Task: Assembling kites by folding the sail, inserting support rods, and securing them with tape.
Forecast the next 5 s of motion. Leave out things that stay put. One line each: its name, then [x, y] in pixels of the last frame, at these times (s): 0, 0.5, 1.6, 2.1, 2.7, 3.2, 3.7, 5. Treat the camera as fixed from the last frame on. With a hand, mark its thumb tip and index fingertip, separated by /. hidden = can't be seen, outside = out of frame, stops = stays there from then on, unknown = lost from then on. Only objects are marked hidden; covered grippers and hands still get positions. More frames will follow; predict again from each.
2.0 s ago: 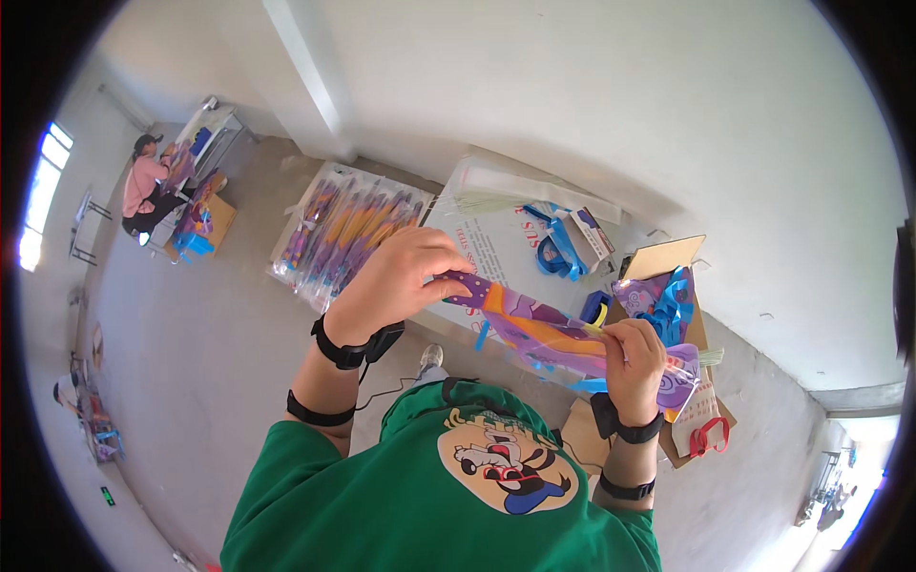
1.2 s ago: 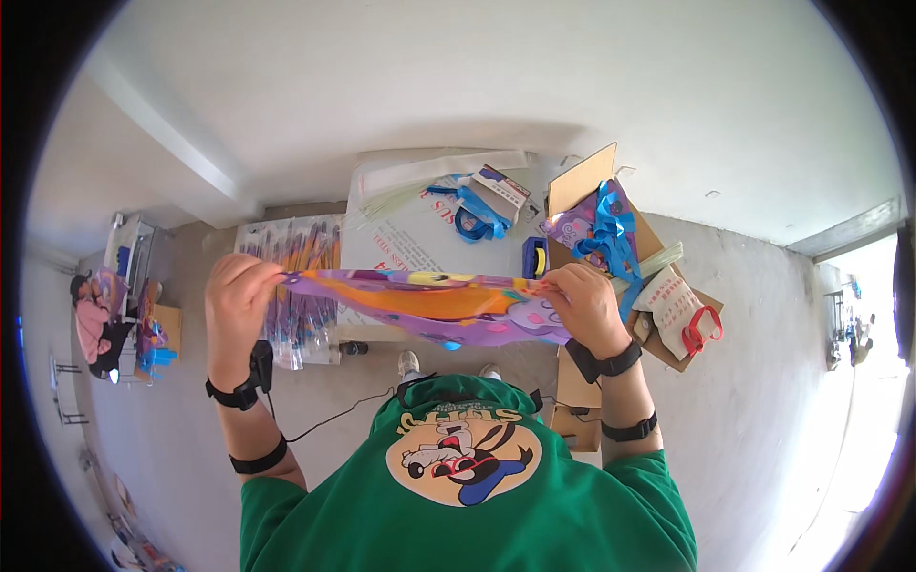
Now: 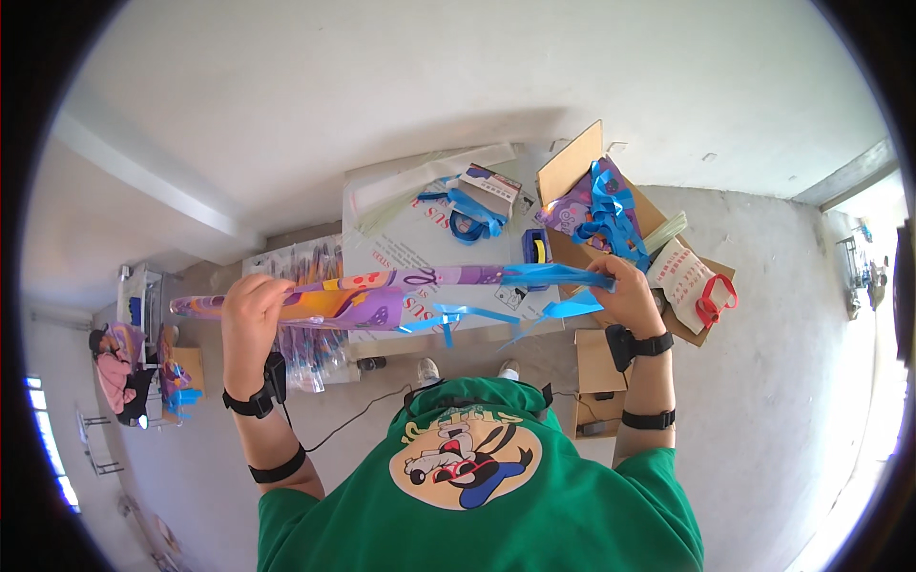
purple kite with blue ribbon tails: [365, 300] [355, 305] [341, 324] [341, 323] [324, 332] [337, 313] [332, 286] [310, 135]
left hand: [285, 294]/[285, 288] [280, 303]/[281, 295] [258, 323]/[258, 317] [263, 324]/[259, 319] [250, 325]/[247, 319] [242, 302]/[237, 295] [263, 261]/[259, 254] [273, 177]/[280, 166]
right hand: [594, 288]/[595, 269] [578, 282]/[586, 250] [509, 304]/[502, 299] [492, 307]/[485, 288] [530, 302]/[536, 294] [595, 329]/[584, 303] [621, 281]/[622, 275] [661, 261]/[665, 257]

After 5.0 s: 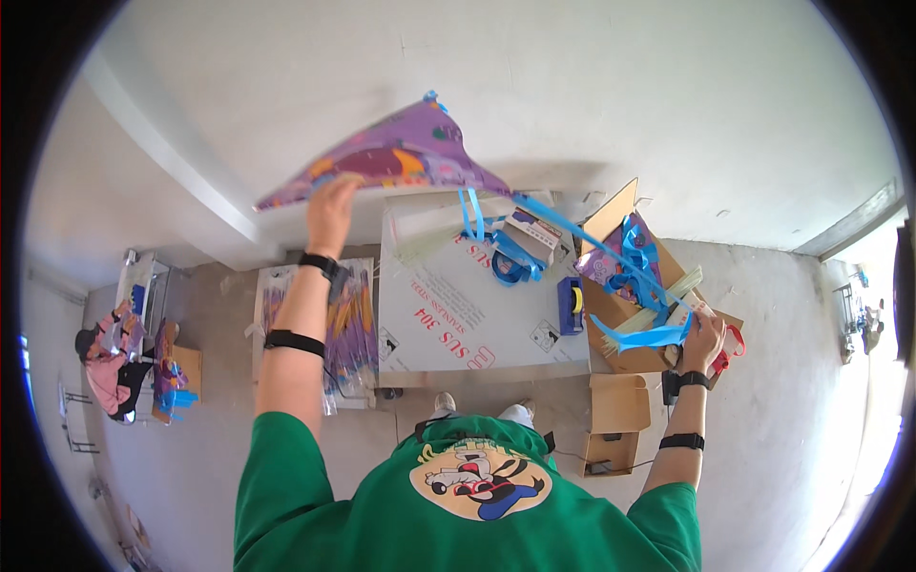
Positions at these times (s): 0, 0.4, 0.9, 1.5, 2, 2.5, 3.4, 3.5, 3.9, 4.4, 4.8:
purple kite with blue ribbon tails: [401, 157] [440, 242] [445, 298] [440, 269] [451, 331] [450, 323] stops
left hand: [348, 193]/[357, 183] [388, 261]/[390, 258] [418, 286]/[417, 288] [408, 305]/[413, 296] [434, 363]/[436, 358] [439, 370]/[441, 359] [444, 379]/[446, 361] [444, 378]/[444, 361] [451, 362]/[446, 351] [455, 362]/[453, 345] [507, 364]/[505, 342]
right hand: [695, 315]/[698, 312] [677, 346]/[679, 340] [666, 344]/[669, 341] [671, 352]/[668, 347] [662, 366]/[664, 361] [638, 367]/[638, 372] [541, 355]/[540, 355] [548, 354]/[550, 349] [570, 353]/[571, 347] [492, 359]/[487, 348] [488, 361]/[485, 346]

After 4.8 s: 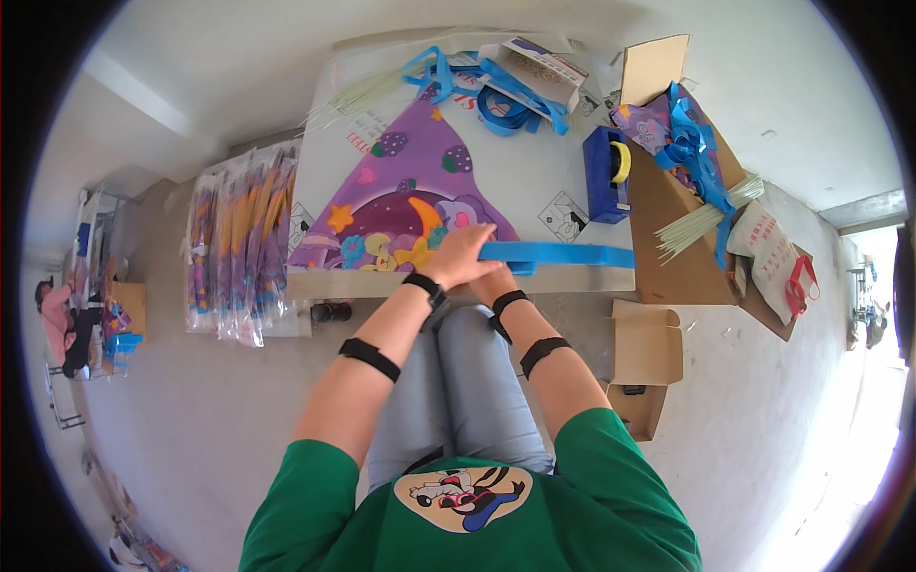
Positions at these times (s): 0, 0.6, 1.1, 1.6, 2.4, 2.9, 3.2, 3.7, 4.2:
left hand: [498, 264]/[496, 228] [471, 242]/[480, 224] [379, 251]/[385, 231] [383, 258]/[384, 233] [378, 255]/[386, 235] [501, 258]/[502, 223] [525, 254]/[530, 226] [473, 274]/[483, 242] [427, 253]/[444, 225]
right hand: [468, 262]/[464, 238] [465, 273]/[460, 253] [468, 265]/[467, 233] [483, 207]/[483, 203] [506, 256]/[509, 251] [500, 264]/[502, 255] [486, 261]/[490, 240] [492, 264]/[489, 244] [501, 261]/[496, 243]

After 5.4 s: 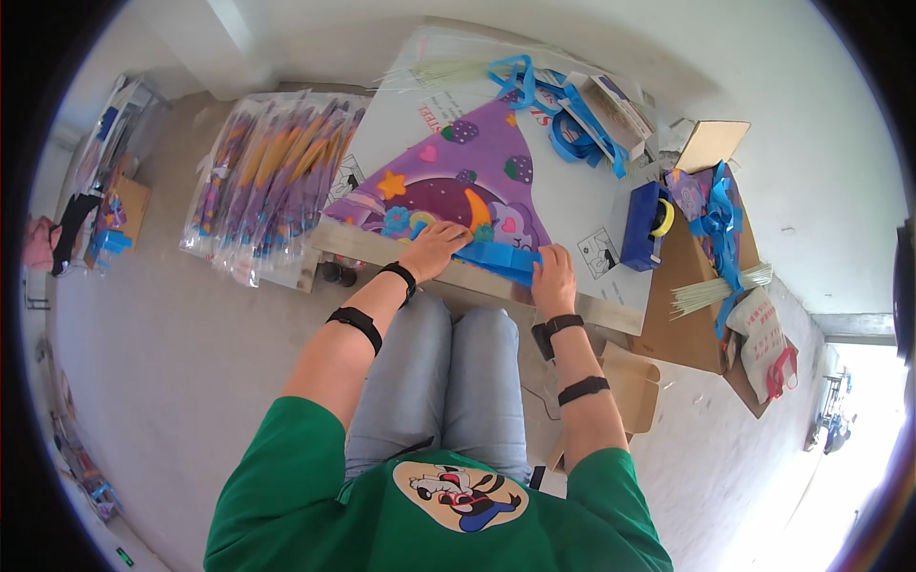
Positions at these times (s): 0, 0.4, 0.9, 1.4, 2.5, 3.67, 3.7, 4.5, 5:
purple kite with blue ribbon tails: [455, 189] [455, 187] [454, 187] [460, 213] stops
left hand: [448, 254]/[469, 237] [449, 255]/[469, 236] [447, 257]/[467, 239] [448, 267]/[462, 255] [459, 257]/[452, 248] [454, 252]/[449, 244] [454, 252]/[450, 243] [419, 245]/[416, 217] [431, 252]/[433, 224]
right hand: [532, 267]/[537, 247] [496, 284]/[492, 256] [502, 276]/[499, 255] [520, 285]/[517, 277] [517, 272]/[523, 268] [510, 293]/[507, 263] stops

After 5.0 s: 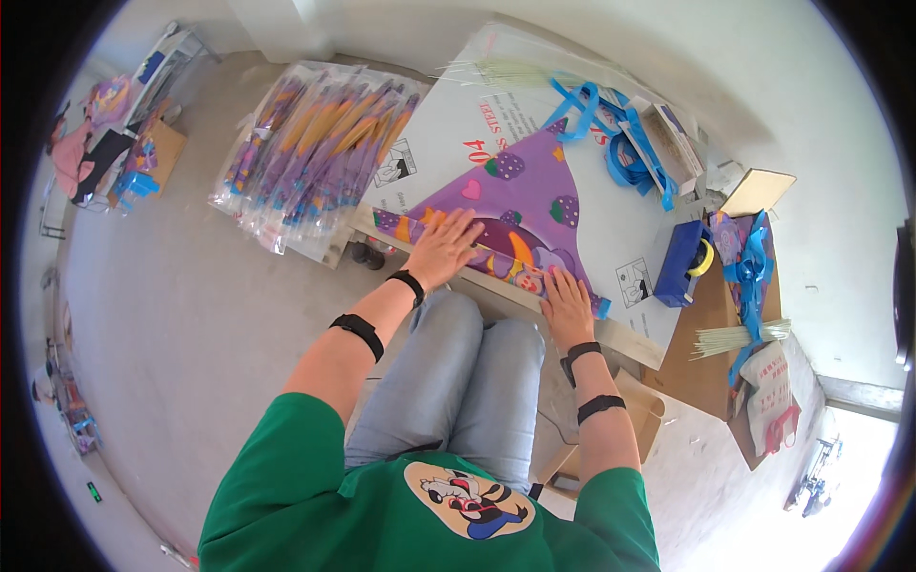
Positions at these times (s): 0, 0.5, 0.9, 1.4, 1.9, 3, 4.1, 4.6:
thin pale support rod: hidden hidden [732, 351] [730, 329] [729, 340] [658, 439] [483, 262] [487, 253]
left hand: [473, 253]/[480, 225] [464, 257]/[476, 233] [459, 253]/[473, 228] [444, 252]/[455, 228] [474, 257]/[482, 232] [489, 257]/[496, 230] [473, 274]/[476, 247] [471, 271]/[473, 252]
right hand: [544, 303]/[547, 274] [542, 303]/[544, 276] [689, 359]/[687, 363] [684, 338]/[675, 347] [692, 350]/[689, 352] [559, 507]/[556, 510] [617, 320]/[614, 318] [624, 318]/[622, 317]

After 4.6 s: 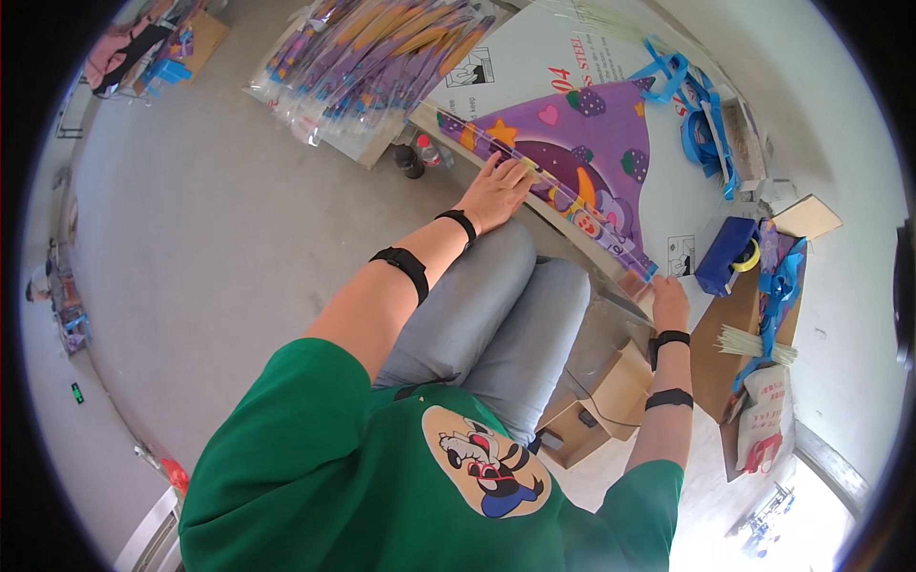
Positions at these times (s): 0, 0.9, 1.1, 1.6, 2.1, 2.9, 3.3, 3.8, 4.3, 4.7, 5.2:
purple kite with blue ribbon tails: [565, 157] [576, 159] [577, 158] [576, 155] [582, 159] [584, 158] [581, 154] stops
thin pale support rod: [544, 183] [553, 186] [553, 186] [556, 186] [564, 188] [564, 188] [564, 194] [560, 190] [556, 187] stops
small piece of clear tape: hidden hidden hidden hidden hidden hidden hidden [722, 281] [712, 281] [715, 283] [608, 218]
left hand: [524, 196]/[532, 178] [512, 193]/[524, 176] [515, 193]/[526, 176] [514, 194]/[526, 178] [518, 199]/[539, 174] [520, 201]/[541, 174] [505, 196]/[529, 171] unknown
right hand: [659, 288]/[657, 286] [654, 279]/[659, 265] [626, 268]/[631, 248] [617, 267]/[621, 246] [617, 269]/[622, 248] [616, 271]/[622, 249] [704, 279]/[712, 274] [722, 280]/[720, 280] [716, 282]/[715, 282] [705, 282]/[701, 286] [615, 220]/[613, 217]

